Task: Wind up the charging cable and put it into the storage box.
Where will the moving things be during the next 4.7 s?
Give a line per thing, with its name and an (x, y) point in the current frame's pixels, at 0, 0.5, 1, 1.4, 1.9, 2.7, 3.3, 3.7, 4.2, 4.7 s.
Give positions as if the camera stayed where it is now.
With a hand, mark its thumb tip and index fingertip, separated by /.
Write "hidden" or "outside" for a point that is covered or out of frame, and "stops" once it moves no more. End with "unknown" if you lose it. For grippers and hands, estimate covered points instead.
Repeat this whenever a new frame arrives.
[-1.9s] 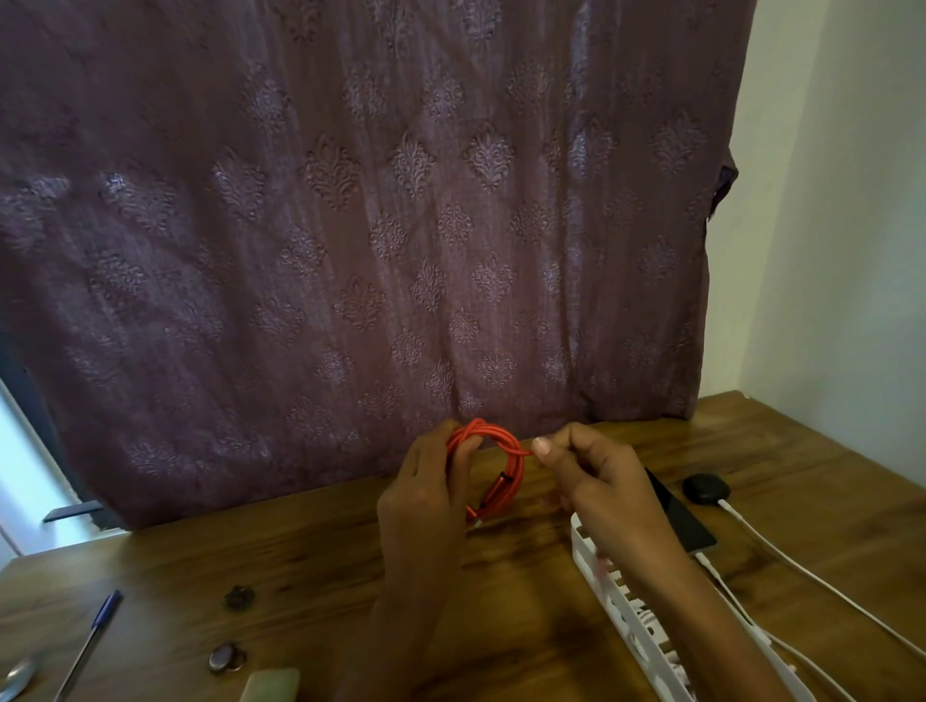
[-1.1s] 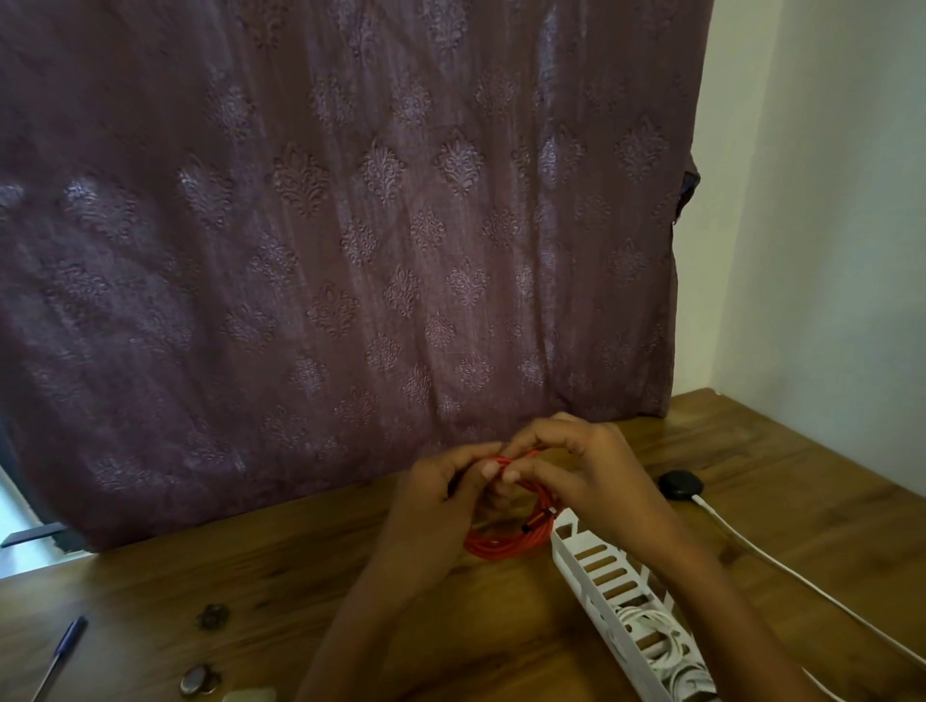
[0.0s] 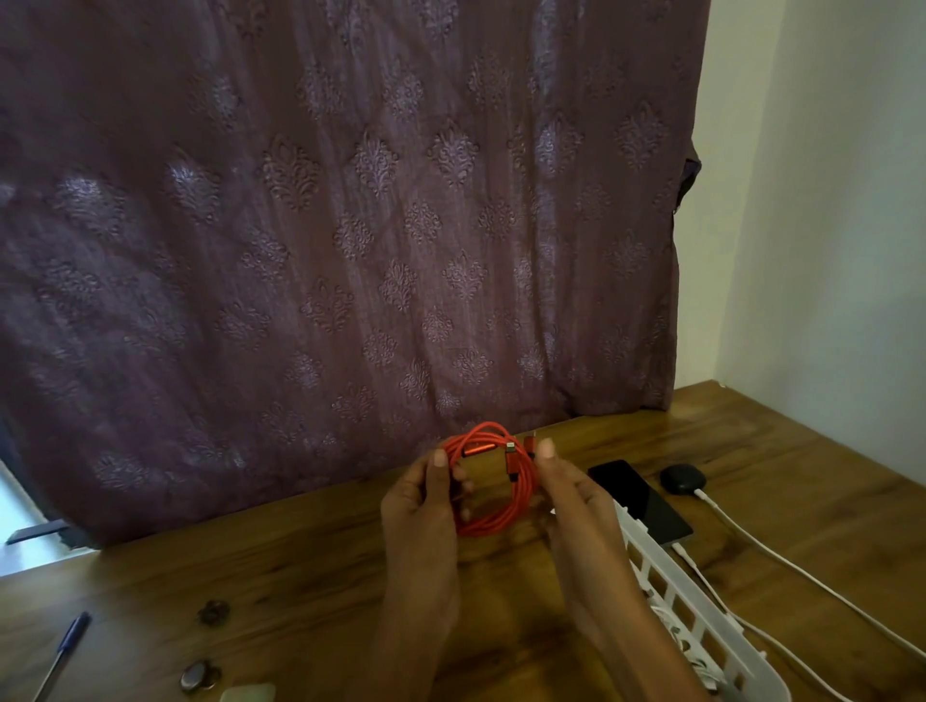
red charging cable: (488, 479) (491, 480) (541, 514) (617, 564) (592, 582) (797, 439) stops
white plastic storage basket: (673, 615) (673, 615) (673, 615) (673, 615) (673, 615) (639, 580) (697, 561) (847, 436) (892, 423) (905, 426)
left hand: (439, 448)/(472, 463) (443, 452)/(473, 451) (506, 483)/(532, 482) (595, 556)/(589, 524) (624, 604)/(579, 541) (655, 631)/(590, 573) (708, 620)/(667, 548) (835, 487)/(796, 441) (896, 466)/(854, 440) (861, 455)/(804, 432)
right hand: (522, 462)/(504, 460) (519, 475)/(496, 466) (565, 522)/(586, 509) (644, 543)/(647, 533) (606, 540)/(605, 531) (699, 586)/(703, 562) (807, 609)/(785, 578) (925, 469)/(902, 450) outside outside/(924, 460)

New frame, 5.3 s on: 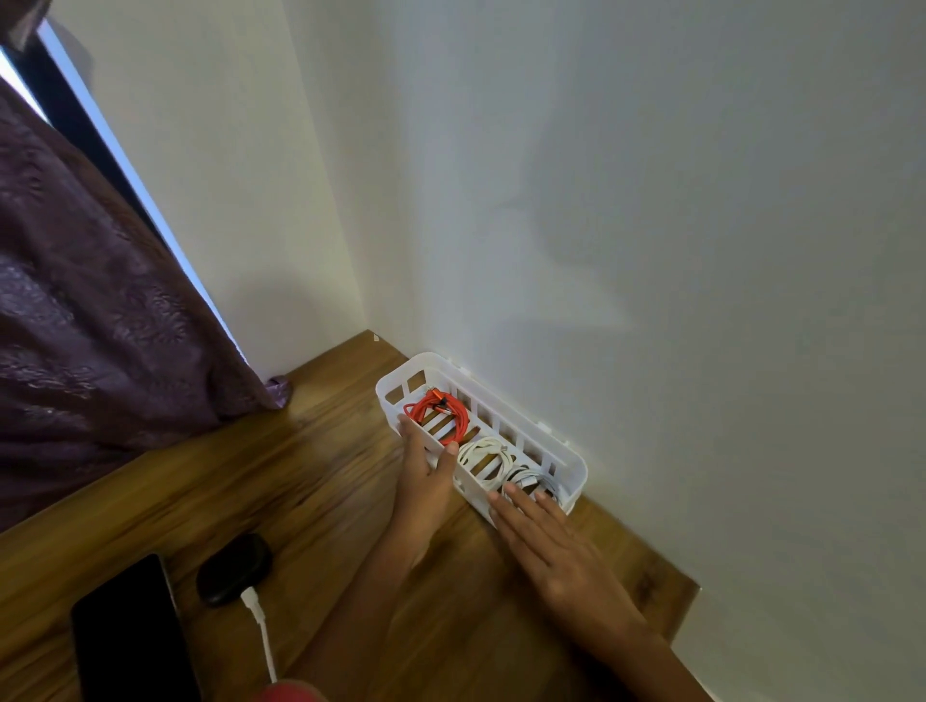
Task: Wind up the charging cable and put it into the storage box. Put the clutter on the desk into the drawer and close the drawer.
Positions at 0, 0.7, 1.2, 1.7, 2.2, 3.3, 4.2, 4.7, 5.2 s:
white plastic storage basket: (480, 441) outside stops
left hand: (455, 439)/(407, 405) (303, 671)/(240, 580) unknown
right hand: (521, 541)/(500, 489) outside/(332, 659) unknown

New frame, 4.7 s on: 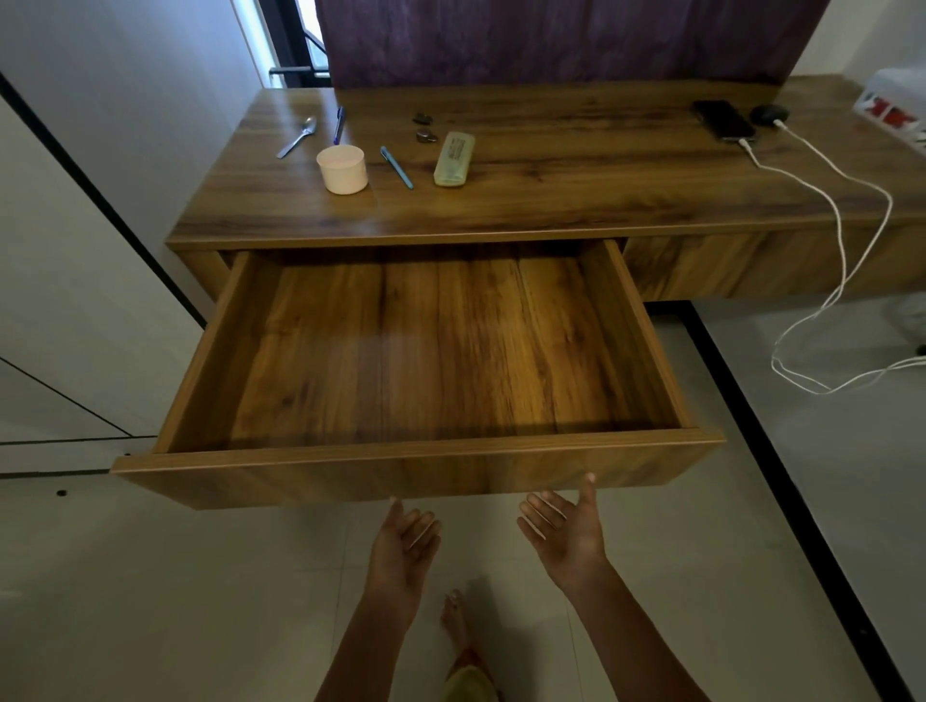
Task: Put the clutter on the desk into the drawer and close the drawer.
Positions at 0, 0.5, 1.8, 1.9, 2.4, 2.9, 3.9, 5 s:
small pink cup: (343, 169) (343, 169) (344, 167) (346, 168) (362, 209) (483, 348) (521, 362) (521, 362)
pale green pencil case: (454, 159) (454, 159) (462, 160) (463, 163) (465, 197) (569, 344) (606, 367) (606, 367)
left hand: (402, 498)/(430, 511) (415, 373)/(426, 383) (372, 173)/(326, 158) (374, 173)/(329, 159) (404, 222)/(351, 209) (523, 362)/(468, 343) (533, 327)/(477, 291) (397, 161)/(377, 154)
right hand: (578, 475)/(530, 492) (513, 360)/(483, 369) (433, 170)/(456, 140) (434, 169)/(456, 140) (451, 203)/(477, 174) (555, 355)/(581, 326) (531, 316)/(566, 283) (420, 144)/(424, 133)

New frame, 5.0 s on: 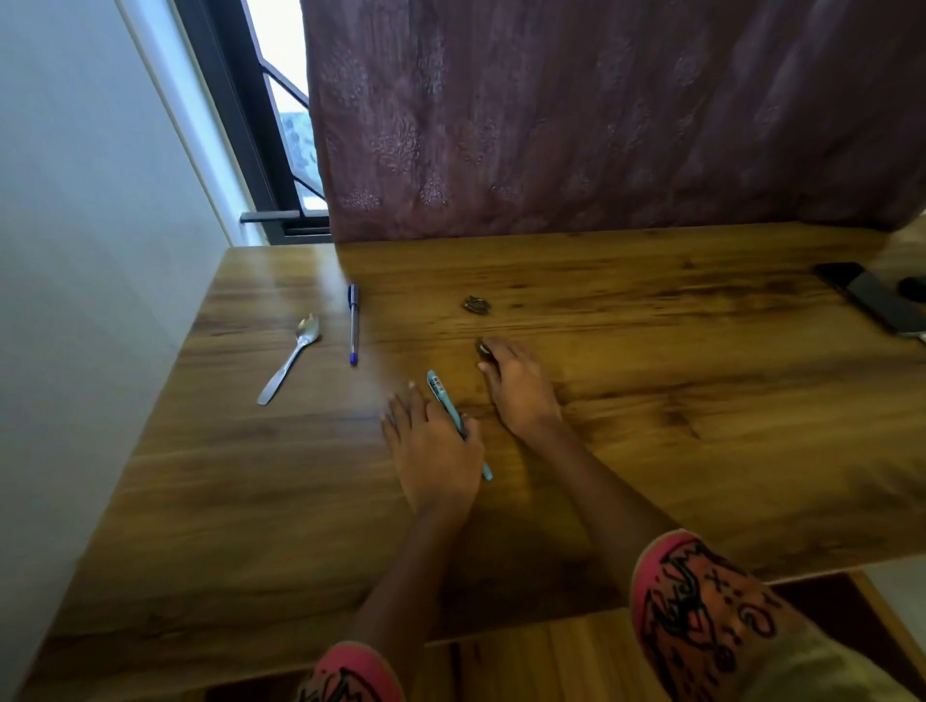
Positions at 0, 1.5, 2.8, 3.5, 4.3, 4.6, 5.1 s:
teal pen: (457, 423) outside hidden outside stops
metal spoon: (289, 358) (289, 358) (307, 344) (317, 492) outside outside outside
round silver keychain: (483, 347) outside hidden hidden outside stops
dark metal trinket: (475, 304) (475, 304) (452, 304) (458, 474) outside outside outside
left hand: (463, 409)/(424, 385) outside (302, 360)/(291, 357) (310, 530)/(307, 523) outside outside (351, 676)/(336, 642)
right hand: (487, 362)/(488, 339) outside (455, 315)/(460, 291) (450, 500)/(451, 478) outside outside (401, 685)/(410, 647)

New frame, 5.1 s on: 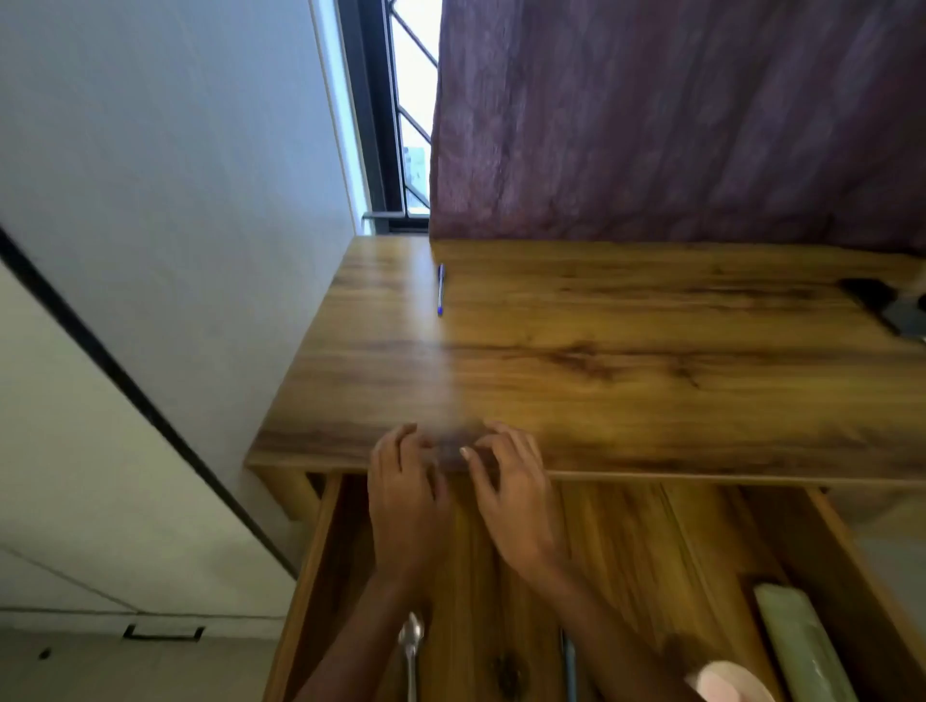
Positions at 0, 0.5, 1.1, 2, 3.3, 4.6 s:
wooden desk drawer: (586, 608) (586, 608) (586, 608) (586, 608) (554, 613) (533, 532)
blue-capped ballpoint pen: (440, 288) (440, 288) (435, 318) (578, 543) (611, 660) hidden
left hand: (437, 464)/(431, 441) (441, 356)/(415, 330) (438, 364)/(413, 342) (480, 506)/(455, 452) outside (538, 573)/(491, 509)
right hand: (471, 451)/(474, 451) (436, 314)/(443, 300) (464, 331)/(465, 334) (624, 556)/(616, 548) outside (560, 588)/(614, 524)

